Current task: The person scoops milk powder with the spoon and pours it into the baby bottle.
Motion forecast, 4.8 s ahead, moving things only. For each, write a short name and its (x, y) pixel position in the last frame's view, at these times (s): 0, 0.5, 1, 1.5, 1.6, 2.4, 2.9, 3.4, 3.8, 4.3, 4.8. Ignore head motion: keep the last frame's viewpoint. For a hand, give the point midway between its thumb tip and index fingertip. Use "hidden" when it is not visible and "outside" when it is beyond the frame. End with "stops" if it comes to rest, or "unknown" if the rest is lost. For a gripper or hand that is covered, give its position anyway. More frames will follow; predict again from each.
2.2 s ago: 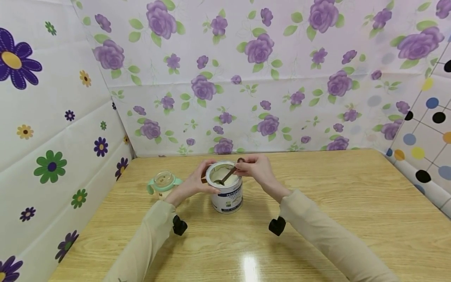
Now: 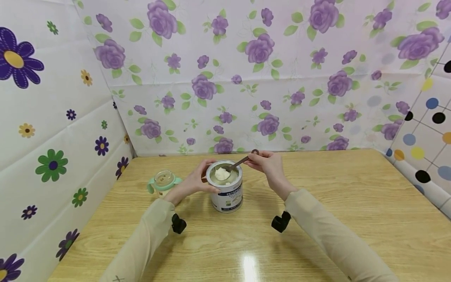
dark brown spoon: (236, 164) (237, 162) (237, 159) (232, 153) (231, 152) (206, 147) (193, 150) (183, 155) (180, 158) (176, 160) (174, 162)
left hand: (215, 173) (216, 173) (209, 167) (191, 159) (187, 158) (161, 164) (160, 173) (163, 176) stops
right hand: (247, 154) (248, 152) (248, 150) (244, 145) (242, 144) (220, 137) (204, 140) (194, 145) (191, 147) (186, 150) (182, 151)

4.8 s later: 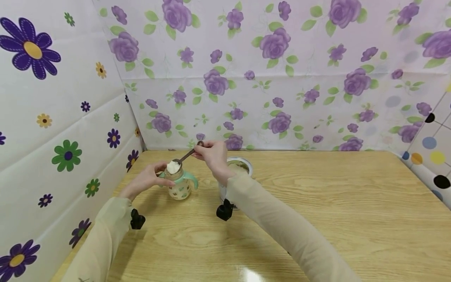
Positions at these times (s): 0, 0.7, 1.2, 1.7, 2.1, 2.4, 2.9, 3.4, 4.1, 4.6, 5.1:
dark brown spoon: (185, 157) (181, 161) (179, 164) (181, 166) (181, 166) (181, 165) (181, 165) (181, 161) (186, 152) (202, 145) (221, 142)
right hand: (194, 146) (186, 152) (181, 156) (182, 161) (182, 163) (183, 161) (184, 159) (186, 153) (197, 141) (213, 134) (231, 132)

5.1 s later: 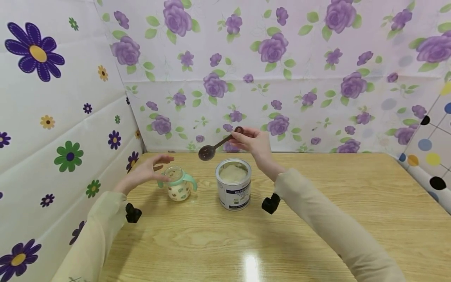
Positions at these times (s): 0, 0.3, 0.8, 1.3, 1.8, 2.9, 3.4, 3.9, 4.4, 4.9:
dark brown spoon: (220, 143) (228, 143) (237, 147) (241, 156) (242, 162) (238, 171) (239, 171) (240, 170) (240, 169) (241, 162)
left hand: (172, 167) (182, 162) (207, 164) (218, 168) (223, 172) stops
right hand: (230, 133) (237, 133) (244, 136) (245, 146) (243, 154) (238, 164) (240, 161) (244, 158) (246, 156) (248, 152)

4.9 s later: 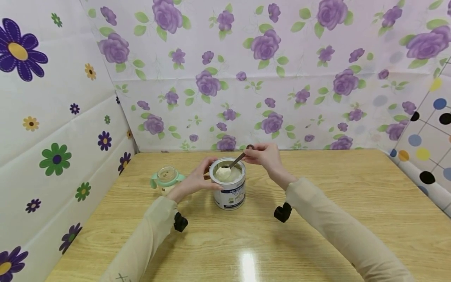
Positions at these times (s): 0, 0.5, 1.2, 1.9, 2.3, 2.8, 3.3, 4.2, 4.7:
dark brown spoon: (235, 161) (236, 161) (235, 161) (237, 159) (239, 158) (238, 157) (240, 155) (232, 145) (215, 143)
left hand: (218, 172) (218, 172) (218, 171) (218, 171) (218, 172) (218, 170) (208, 161) (175, 155) (163, 163)
right hand: (242, 150) (242, 151) (241, 150) (245, 148) (246, 147) (246, 146) (248, 143) (241, 135) (227, 133)

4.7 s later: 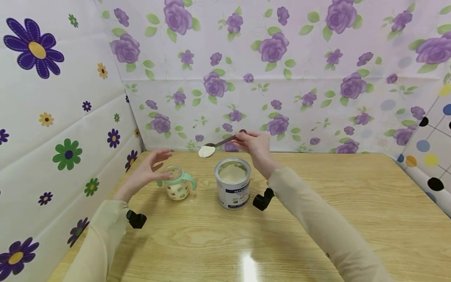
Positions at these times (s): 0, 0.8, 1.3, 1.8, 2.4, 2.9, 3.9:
dark brown spoon: (222, 143) (200, 145) (193, 150) (189, 153) (184, 156) (181, 160) (181, 160)
left hand: (169, 162) (172, 168) (172, 169) (172, 170) stops
right hand: (234, 133) (211, 136) (204, 141) (198, 144) (191, 146) (186, 150) (185, 150)

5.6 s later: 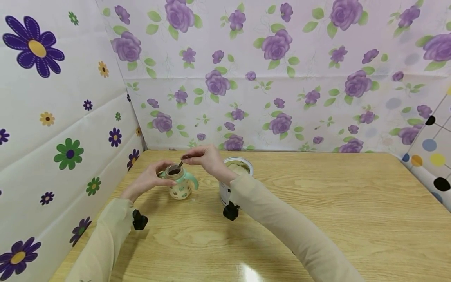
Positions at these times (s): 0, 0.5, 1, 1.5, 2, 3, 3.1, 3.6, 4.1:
dark brown spoon: (180, 164) (181, 163) (187, 154) (204, 144) (222, 142) (245, 156) (245, 158) (245, 166) (246, 166)
right hand: (183, 158) (184, 155) (194, 146) (213, 137) (232, 134) (253, 146) (253, 148) (250, 154) (252, 155)

